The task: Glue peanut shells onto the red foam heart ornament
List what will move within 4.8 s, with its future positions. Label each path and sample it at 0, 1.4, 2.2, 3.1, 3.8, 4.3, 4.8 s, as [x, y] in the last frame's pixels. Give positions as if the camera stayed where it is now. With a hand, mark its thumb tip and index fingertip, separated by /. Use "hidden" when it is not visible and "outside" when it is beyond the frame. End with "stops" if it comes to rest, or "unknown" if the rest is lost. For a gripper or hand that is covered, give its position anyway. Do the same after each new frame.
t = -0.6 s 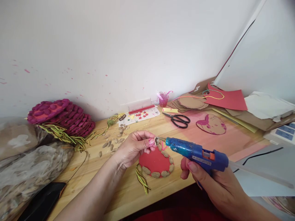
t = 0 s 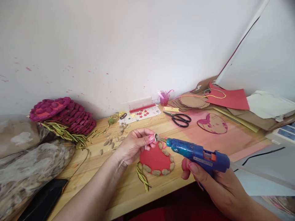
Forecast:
blue hot glue gun: [199, 155] [199, 157] [192, 135] [180, 130] stops
peanut shell: [156, 138] [157, 137] [154, 133] hidden hidden hidden [156, 130]
left hand: [156, 137]/[153, 136] [157, 137]/[154, 137] [154, 135]/[153, 134] [150, 137]/[154, 137] [150, 138]/[154, 136] [150, 137]/[154, 137] [149, 135]/[153, 135]
right hand: [190, 164]/[188, 174] [190, 165]/[188, 176] [187, 140]/[181, 147] [177, 134]/[174, 139] stops

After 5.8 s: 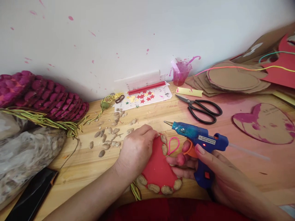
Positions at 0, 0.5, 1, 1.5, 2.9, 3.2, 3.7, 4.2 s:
blue hot glue gun: [201, 138] [200, 137] [199, 138] [199, 140] [201, 152] [202, 156] [210, 169] [215, 154]
peanut shell: [158, 134] [156, 136] [155, 138] [153, 140] stops
left hand: [153, 134]/[157, 136] [152, 135]/[156, 139] [152, 136]/[155, 141] [103, 105]/[106, 115] [139, 140]/[147, 137] [112, 118]/[117, 124] [102, 128]/[107, 128] [111, 124]/[111, 128]
right hand: [193, 145]/[187, 153] [188, 149]/[185, 146] [186, 149]/[183, 146] [192, 151]/[186, 145] [189, 162]/[184, 160] [193, 168]/[185, 157] [192, 192]/[197, 163] [202, 167]/[200, 155]

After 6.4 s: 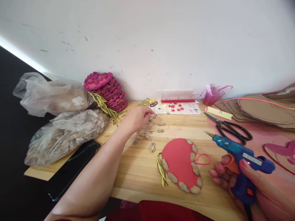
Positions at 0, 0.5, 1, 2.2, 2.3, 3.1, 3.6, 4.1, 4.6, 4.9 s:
blue hot glue gun: [242, 155] [243, 155] [244, 155] [246, 156] [248, 156] stops
left hand: [149, 114]/[152, 115] [136, 116]/[138, 116] [161, 122]/[162, 124] [162, 122]/[164, 126] [167, 123]/[167, 124] [169, 130]/[170, 132] [167, 131]/[173, 133] stops
right hand: [234, 163]/[227, 161] [230, 166]/[230, 159] [233, 165]/[231, 162] [237, 163]/[229, 164] [236, 163]/[229, 164] [242, 162]/[231, 165] stops

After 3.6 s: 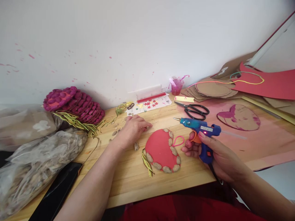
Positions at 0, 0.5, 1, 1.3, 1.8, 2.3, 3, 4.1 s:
blue hot glue gun: [201, 128] [201, 127] [201, 128] [200, 127] [203, 128] [203, 145] [202, 147] [200, 147]
peanut shell: hidden hidden hidden hidden [147, 122] [150, 123] [156, 128] [157, 129]
left hand: [145, 127]/[151, 128] [146, 127]/[150, 128] [145, 128]/[149, 129] [145, 128]/[149, 128] [149, 126]/[150, 121] [148, 128]/[152, 119] [153, 132]/[157, 123] [154, 133]/[157, 124]
right hand: [198, 132]/[193, 137] [197, 132]/[192, 138] [197, 132]/[192, 138] [197, 133]/[192, 139] [198, 134]/[193, 139] [195, 155]/[187, 166] [191, 156]/[186, 167] [190, 157]/[184, 170]

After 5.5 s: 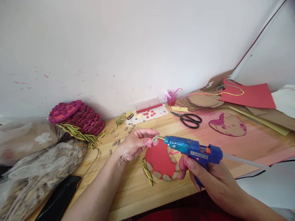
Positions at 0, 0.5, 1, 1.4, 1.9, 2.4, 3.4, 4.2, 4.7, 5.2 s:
blue hot glue gun: [195, 150] [195, 148] [194, 146] [194, 152] [192, 155] [193, 155] [195, 152] [195, 139] [190, 131] [186, 130]
red foam heart ornament: [160, 160] [160, 160] [160, 160] [160, 160] [160, 160] [160, 160] [160, 160] [160, 160] [166, 160] [169, 160]
left hand: [154, 141]/[156, 134] [153, 141]/[155, 134] [153, 141]/[155, 134] [152, 140]/[154, 132] [153, 141]/[155, 133] [152, 141]/[154, 133] [152, 141]/[155, 133] [156, 139]/[157, 133] [157, 142]/[158, 139] [154, 143]/[159, 142]
right hand: [186, 159]/[183, 175] [186, 156]/[183, 173] [186, 155]/[183, 167] [187, 161]/[184, 173] [185, 165]/[181, 173] [185, 164]/[182, 175] [186, 159]/[184, 174] [188, 144]/[182, 150] [186, 133]/[180, 137] [182, 133]/[177, 135]

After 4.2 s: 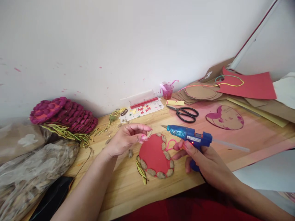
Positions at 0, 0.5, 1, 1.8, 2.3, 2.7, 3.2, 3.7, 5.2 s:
blue hot glue gun: [190, 136] [186, 127] [182, 126] [180, 125] [180, 126] [181, 126] [177, 126] [179, 126] [189, 128]
red foam heart ornament: [155, 157] [161, 157] [163, 156] [163, 156] [163, 156] [164, 156] [162, 155] [162, 154] [157, 157]
peanut shell: [149, 133] [152, 138] [150, 141] [150, 141] [150, 141] [149, 141] [149, 141] [148, 141] [156, 135]
left hand: [149, 137]/[151, 131] [152, 139]/[153, 136] [149, 140]/[154, 139] [148, 141]/[154, 141] [149, 141]/[155, 140] [149, 141]/[156, 141] [148, 143]/[152, 145] [143, 143]/[146, 140] [152, 138]/[157, 130]
right hand: [183, 142]/[177, 147] [181, 130]/[176, 134] [177, 130]/[172, 131] [176, 129]/[171, 132] [175, 130]/[171, 132] [175, 131]/[171, 132] [172, 128]/[170, 134] [175, 129]/[173, 133] [185, 132]/[181, 136]

